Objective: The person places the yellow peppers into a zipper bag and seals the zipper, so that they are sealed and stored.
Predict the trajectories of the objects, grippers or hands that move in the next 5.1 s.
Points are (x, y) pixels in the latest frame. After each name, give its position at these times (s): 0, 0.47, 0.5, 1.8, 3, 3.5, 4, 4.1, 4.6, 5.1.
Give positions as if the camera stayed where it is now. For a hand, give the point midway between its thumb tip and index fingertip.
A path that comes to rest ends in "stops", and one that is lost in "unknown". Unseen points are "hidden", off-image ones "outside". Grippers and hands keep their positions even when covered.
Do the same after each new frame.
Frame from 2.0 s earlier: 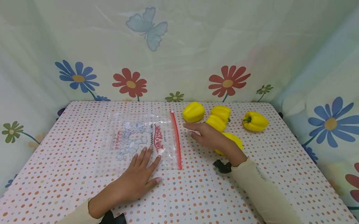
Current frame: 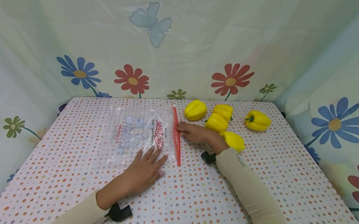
clear zipper bag with red seal: (141, 138) (140, 137) (140, 137) (139, 132) (138, 128) stops
left hand: (174, 164) (173, 161) (173, 160) (175, 146) (164, 143) stops

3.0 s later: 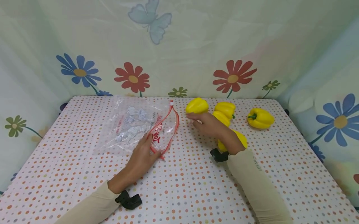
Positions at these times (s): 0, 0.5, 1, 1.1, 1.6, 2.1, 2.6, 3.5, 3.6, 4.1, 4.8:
yellow bell pepper: (222, 118) (222, 118) (222, 118) (222, 118) (222, 118) (216, 122) (220, 117) (204, 115) (202, 115) (190, 118) (176, 125)
right hand: (196, 119) (216, 107) (231, 108) (232, 109) (233, 115) (229, 117) (233, 113) (217, 110) (215, 111) (203, 113) (188, 120)

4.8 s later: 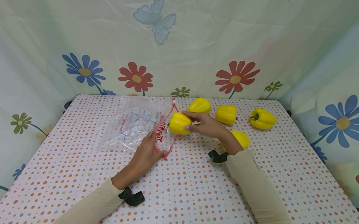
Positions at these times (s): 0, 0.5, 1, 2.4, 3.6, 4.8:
yellow bell pepper: (180, 123) (175, 124) (172, 124) (168, 118) (162, 117) (157, 116)
right hand: (191, 120) (186, 120) (183, 121) (181, 116) (183, 114) (179, 114)

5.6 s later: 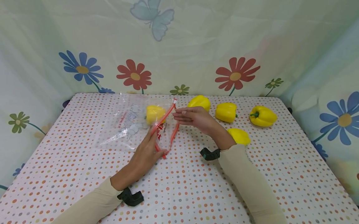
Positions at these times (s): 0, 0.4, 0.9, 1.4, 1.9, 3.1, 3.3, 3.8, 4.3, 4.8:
yellow bell pepper: (238, 138) (238, 138) (238, 138) (238, 138) (238, 138) (233, 140) (233, 140) (232, 134) (218, 130) (208, 128)
right hand: (187, 112) (199, 111) (212, 117) (231, 117) (251, 119) (247, 131) (247, 131) (248, 126) (235, 123) (224, 120)

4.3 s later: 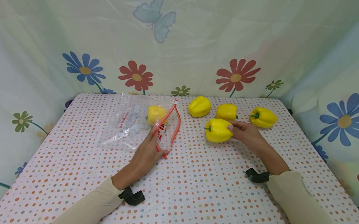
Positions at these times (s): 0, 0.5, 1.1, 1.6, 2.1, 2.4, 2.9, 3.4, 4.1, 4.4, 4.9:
yellow bell pepper: (219, 131) (209, 128) (197, 126) (186, 122) (180, 123) (177, 124) (173, 123) (172, 122) (171, 121) (168, 121) (165, 119)
right hand: (235, 123) (224, 121) (211, 119) (201, 116) (194, 117) (191, 117) (187, 117) (185, 116) (196, 116) (194, 116) (191, 115)

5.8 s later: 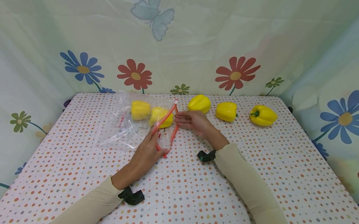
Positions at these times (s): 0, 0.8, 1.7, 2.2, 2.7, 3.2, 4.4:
yellow bell pepper: (199, 104) (199, 104) (198, 105) (193, 106) (193, 107) (193, 108) (188, 116)
right hand: (188, 112) (220, 95) (216, 99) (211, 99) (210, 98) (209, 101) (204, 111)

